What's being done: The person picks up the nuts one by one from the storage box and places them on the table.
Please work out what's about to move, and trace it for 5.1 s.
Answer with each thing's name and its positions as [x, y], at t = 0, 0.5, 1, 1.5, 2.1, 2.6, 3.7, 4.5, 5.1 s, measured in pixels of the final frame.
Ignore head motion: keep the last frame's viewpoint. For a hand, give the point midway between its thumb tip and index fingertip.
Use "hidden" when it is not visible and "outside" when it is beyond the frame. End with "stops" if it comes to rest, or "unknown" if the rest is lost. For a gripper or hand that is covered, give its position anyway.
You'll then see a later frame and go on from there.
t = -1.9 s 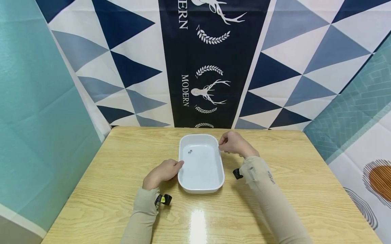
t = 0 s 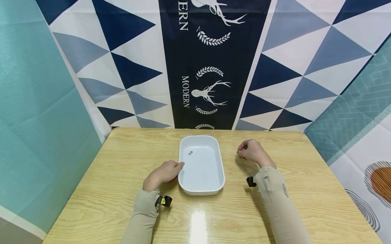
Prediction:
right hand: [245, 152] [243, 156] [244, 157] [244, 156] [246, 151] [244, 147] [234, 142] [221, 139] [207, 141]

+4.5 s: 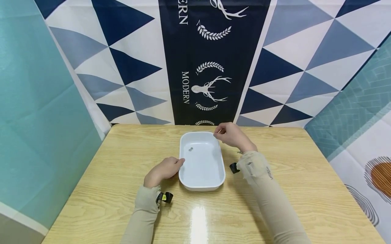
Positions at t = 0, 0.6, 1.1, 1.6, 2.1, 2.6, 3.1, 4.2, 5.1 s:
right hand: [221, 135] [208, 137] [201, 141] [200, 145] [197, 147] [197, 148] [197, 149] [199, 149] [201, 147]

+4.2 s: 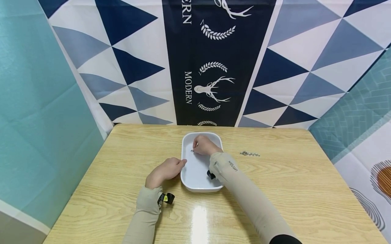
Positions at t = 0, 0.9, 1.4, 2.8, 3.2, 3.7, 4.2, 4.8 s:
small metal nut: [194, 150] [195, 149] [197, 147] [210, 144] [213, 144] [217, 144] [221, 145] [224, 147]
right hand: [201, 150] [204, 148] [206, 146] [219, 143] [223, 143] [227, 143] [231, 144] [235, 147]

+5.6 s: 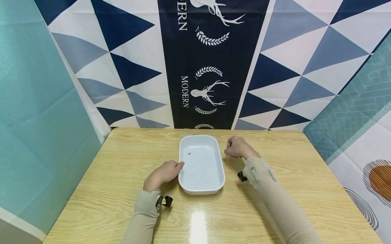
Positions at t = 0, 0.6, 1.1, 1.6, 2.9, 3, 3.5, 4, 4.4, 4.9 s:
small metal nut: [225, 152] [228, 153] [232, 154] [236, 154] [250, 154] [251, 154] [255, 153] [258, 155] stops
right hand: [234, 152] [238, 153] [242, 153] [245, 154] [257, 153] [258, 153] [262, 153] [265, 154] [266, 158] [264, 159]

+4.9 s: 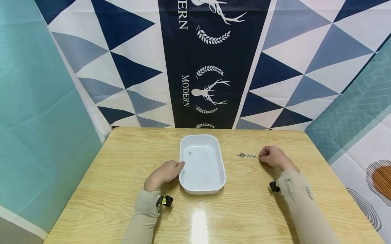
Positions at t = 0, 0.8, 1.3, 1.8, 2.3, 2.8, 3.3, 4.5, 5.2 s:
right hand: [265, 158] [262, 147] [249, 135] [230, 124] [211, 119] [201, 128] [196, 136] [194, 150] [195, 154]

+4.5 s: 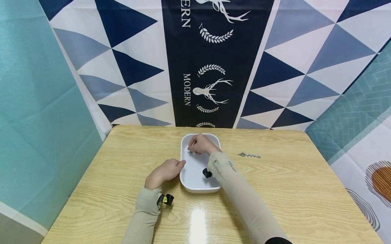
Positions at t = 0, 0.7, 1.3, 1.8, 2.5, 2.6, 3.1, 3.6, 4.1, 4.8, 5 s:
small metal nut: [191, 152] [190, 153] [190, 154] [189, 153] [192, 153] [193, 152] [198, 150] [202, 148] [208, 147] [219, 145] [222, 145]
right hand: [195, 149] [196, 153] [196, 153] [196, 153] [200, 152] [201, 151] [206, 150] [211, 148] [216, 147] [227, 145] [231, 145]

